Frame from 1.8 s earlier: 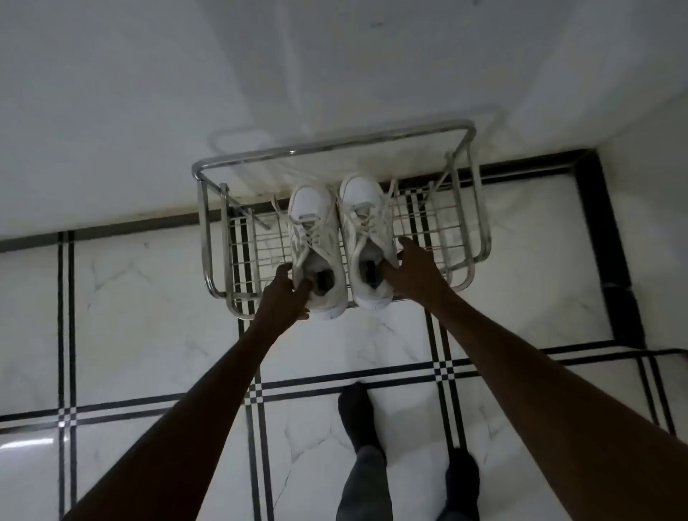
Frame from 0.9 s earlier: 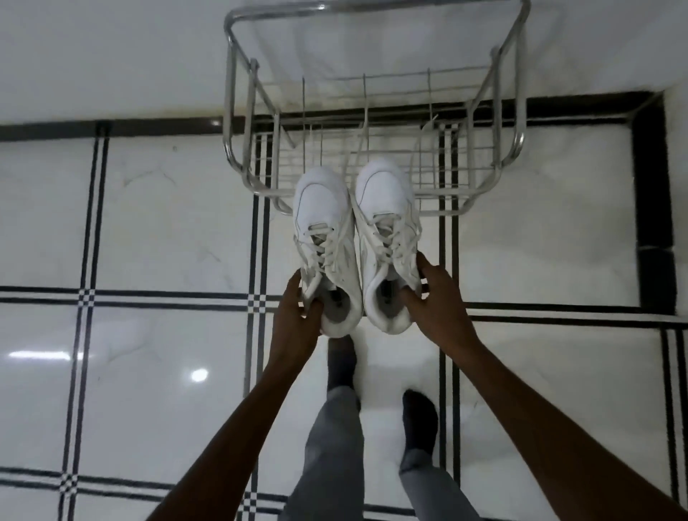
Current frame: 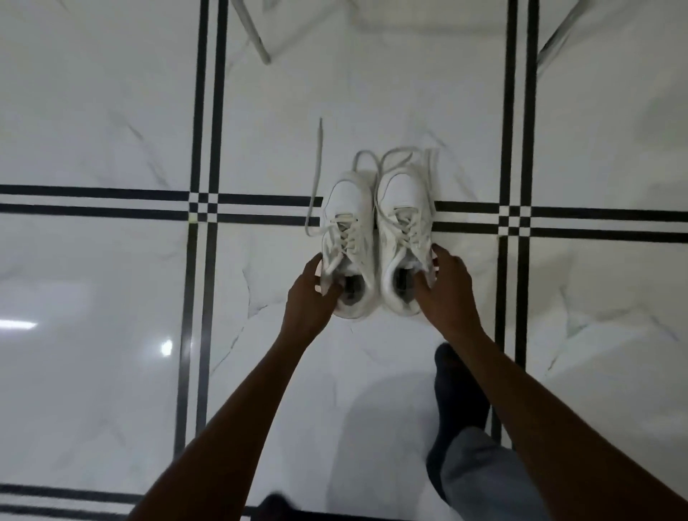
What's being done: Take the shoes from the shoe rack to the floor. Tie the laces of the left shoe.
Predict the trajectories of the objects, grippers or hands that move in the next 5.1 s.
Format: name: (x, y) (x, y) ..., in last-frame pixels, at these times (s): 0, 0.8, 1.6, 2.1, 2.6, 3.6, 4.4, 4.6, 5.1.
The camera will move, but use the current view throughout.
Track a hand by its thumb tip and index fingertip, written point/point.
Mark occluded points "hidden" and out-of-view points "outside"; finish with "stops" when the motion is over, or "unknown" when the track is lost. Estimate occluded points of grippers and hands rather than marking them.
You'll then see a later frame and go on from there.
white sneaker (left-foot): (349, 245) (342, 260) (336, 265) (336, 269) (332, 290) (334, 274) (335, 269) stops
left hand: (339, 281)/(322, 251) (324, 256)/(319, 258) (317, 253)/(312, 254) (321, 251)/(312, 253) (309, 210)/(320, 214) (306, 218)/(309, 216) (314, 260)/(317, 242) (318, 259)/(316, 259) (278, 274)/(290, 264)
right hand: (414, 272)/(426, 250) (337, 252)/(341, 245) (348, 241)/(352, 240) (337, 241)/(346, 247) (303, 252)/(300, 261) (335, 219)/(342, 217) (355, 257)/(349, 250) (355, 246)/(346, 249) (373, 252)/(363, 251)

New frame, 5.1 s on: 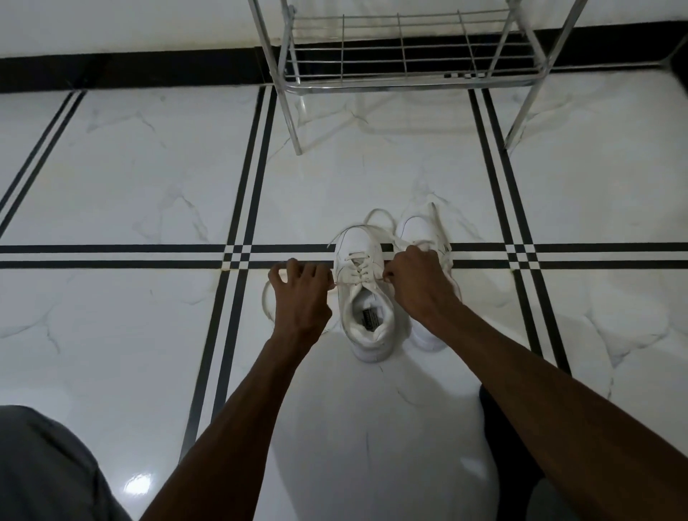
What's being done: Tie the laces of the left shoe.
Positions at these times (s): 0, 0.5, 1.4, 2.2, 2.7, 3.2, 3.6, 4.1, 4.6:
left hand: (308, 303)/(320, 291) (334, 286)/(342, 283) (315, 300)/(333, 292) (328, 239)/(337, 256) (342, 248)/(353, 236) (347, 264)/(342, 237) (348, 266)/(335, 237) (352, 261)/(336, 244) (345, 260)/(352, 257)
right hand: (400, 275)/(390, 279) (400, 279)/(387, 288) (388, 285)/(385, 289) (382, 227)/(371, 245) (372, 246)/(369, 232) (355, 257)/(351, 257) (359, 247)/(359, 250) (364, 266)/(361, 260) (360, 262)/(367, 257)

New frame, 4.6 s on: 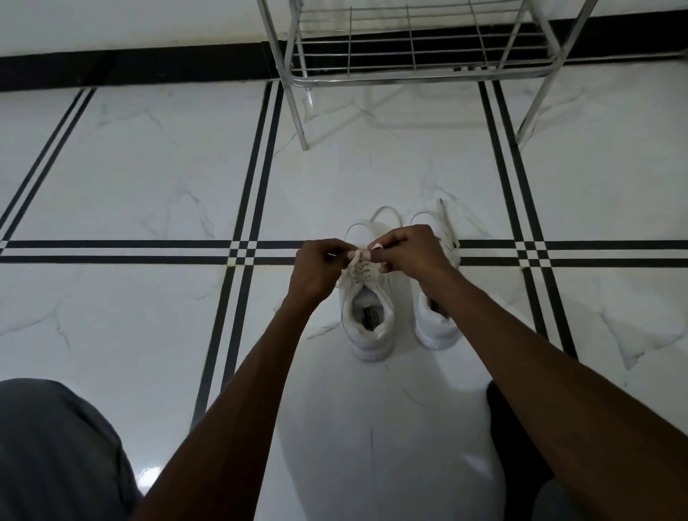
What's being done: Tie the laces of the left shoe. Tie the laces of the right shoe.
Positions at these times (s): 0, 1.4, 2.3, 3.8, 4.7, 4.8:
white sneaker (left-foot): (368, 291) (368, 289) (359, 290) (332, 280) stops
white sneaker (right-foot): (435, 281) (435, 281) (435, 281) (438, 280) (404, 283) (404, 284)
left hand: (350, 256)/(357, 253) (345, 283)/(351, 266) (331, 270)/(332, 276) (438, 265)/(433, 258) (388, 259)/(385, 264) (383, 260)/(383, 262)
right hand: (365, 258)/(373, 253) (388, 278)/(373, 264) (378, 280)/(377, 283) (439, 257)/(446, 252) (420, 255)/(423, 255) (418, 257)/(424, 256)

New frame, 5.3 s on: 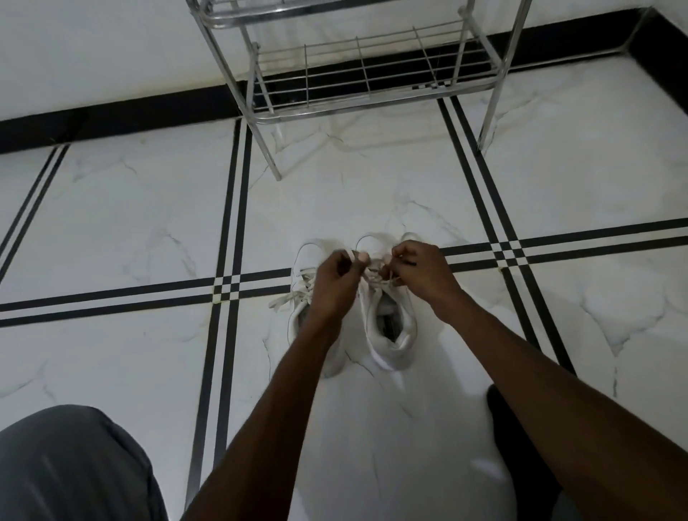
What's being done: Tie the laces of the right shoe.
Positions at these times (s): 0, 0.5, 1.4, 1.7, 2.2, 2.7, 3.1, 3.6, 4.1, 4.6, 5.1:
left hand: (365, 254)/(366, 267) (359, 232)/(376, 255) (334, 245)/(333, 260) (271, 270)/(273, 285) (352, 289)/(359, 273) (335, 301)/(342, 297) (334, 306)/(344, 300) (349, 295)/(361, 297) (347, 306)/(354, 309) (360, 282)/(352, 300) (362, 253)/(372, 273)
right hand: (383, 260)/(387, 260) (364, 253)/(372, 269) (389, 241)/(392, 242) (428, 254)/(436, 270) (401, 285)/(394, 275) (421, 291)/(410, 286) (419, 297)/(410, 293) (407, 292)/(402, 292) (404, 298)/(407, 295) (412, 264)/(407, 280) (397, 247)/(389, 258)

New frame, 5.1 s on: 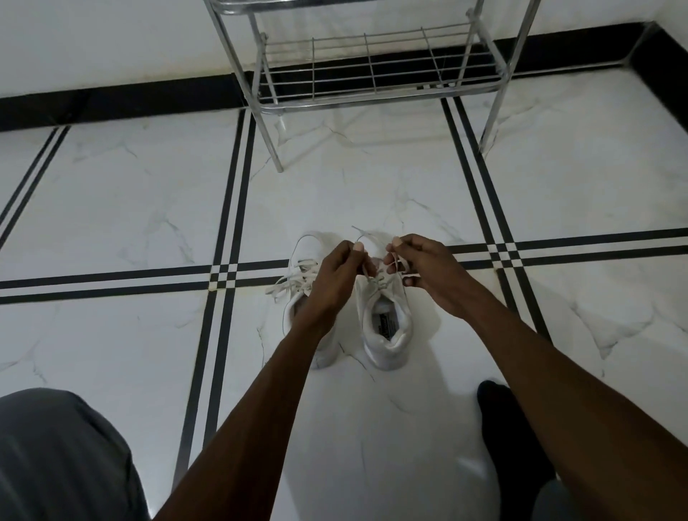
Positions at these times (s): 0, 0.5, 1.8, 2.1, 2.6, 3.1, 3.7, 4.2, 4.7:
left hand: (360, 245)/(369, 266) (363, 258)/(377, 241) (361, 257)/(367, 248) (367, 265)/(376, 259) (329, 287)/(341, 281) (350, 265)/(348, 265) (319, 308)/(329, 300) (320, 305)/(329, 298) (352, 290)/(362, 289)
right hand: (395, 241)/(386, 252) (391, 260)/(389, 247) (384, 267)/(386, 263) (384, 262)/(392, 259) (419, 275)/(426, 280) (420, 278)/(426, 274) (430, 281)/(437, 280) (432, 280)/(439, 278) (403, 286)/(397, 283)

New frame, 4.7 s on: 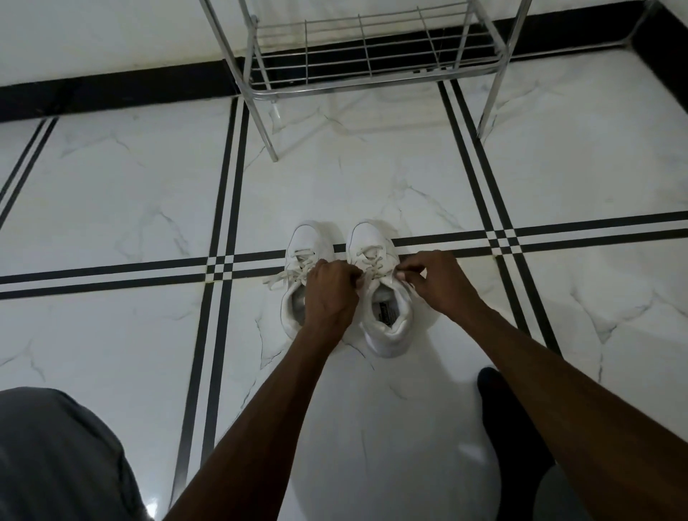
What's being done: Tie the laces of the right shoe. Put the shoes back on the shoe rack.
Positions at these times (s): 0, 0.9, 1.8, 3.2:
white sneaker (left-foot): (306, 289) (309, 290) (330, 259) outside
white sneaker (right-foot): (380, 288) (373, 286) (380, 252) outside
left hand: (350, 280)/(360, 279) (298, 269)/(281, 270) (325, 280)/(308, 256) outside
right hand: (401, 275)/(395, 272) (378, 308)/(388, 306) (397, 263)/(400, 271) outside

